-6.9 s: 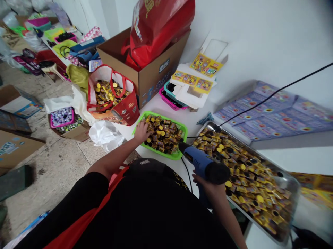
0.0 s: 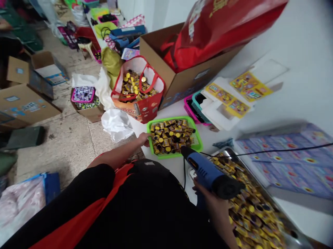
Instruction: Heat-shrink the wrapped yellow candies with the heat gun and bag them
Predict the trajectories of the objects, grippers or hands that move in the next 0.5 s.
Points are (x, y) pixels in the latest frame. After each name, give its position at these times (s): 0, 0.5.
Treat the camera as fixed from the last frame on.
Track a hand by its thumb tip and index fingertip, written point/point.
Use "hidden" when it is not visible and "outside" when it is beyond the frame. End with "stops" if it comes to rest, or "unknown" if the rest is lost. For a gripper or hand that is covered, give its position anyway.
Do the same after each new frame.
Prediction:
blue heat gun: (208, 174) (206, 160)
green plastic basket: (174, 137) (178, 125)
left hand: (177, 136)/(174, 140) (180, 137)/(180, 135)

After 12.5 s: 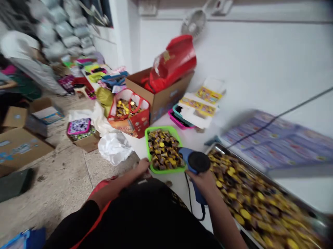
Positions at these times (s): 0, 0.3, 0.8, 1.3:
blue heat gun: (193, 160) (200, 169) (216, 177) (211, 182)
green plastic basket: (165, 149) (167, 149) (174, 142) (174, 142)
left hand: (176, 168)/(174, 169) (175, 158)/(174, 159) (184, 170)/(184, 168) (195, 194)/(198, 190)
right hand: (213, 177)/(218, 181) (219, 186)/(222, 188) (232, 199)/(234, 200) (228, 205)/(230, 208)

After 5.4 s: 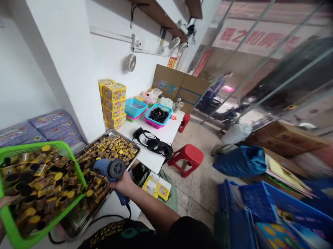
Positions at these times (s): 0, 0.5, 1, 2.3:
blue heat gun: (110, 169) (81, 193) (100, 187) (102, 177)
green plastic basket: hidden outside outside (28, 168)
right hand: (126, 189)/(130, 178) (116, 193)/(121, 187) (124, 191)/(132, 185) (122, 179)/(129, 176)

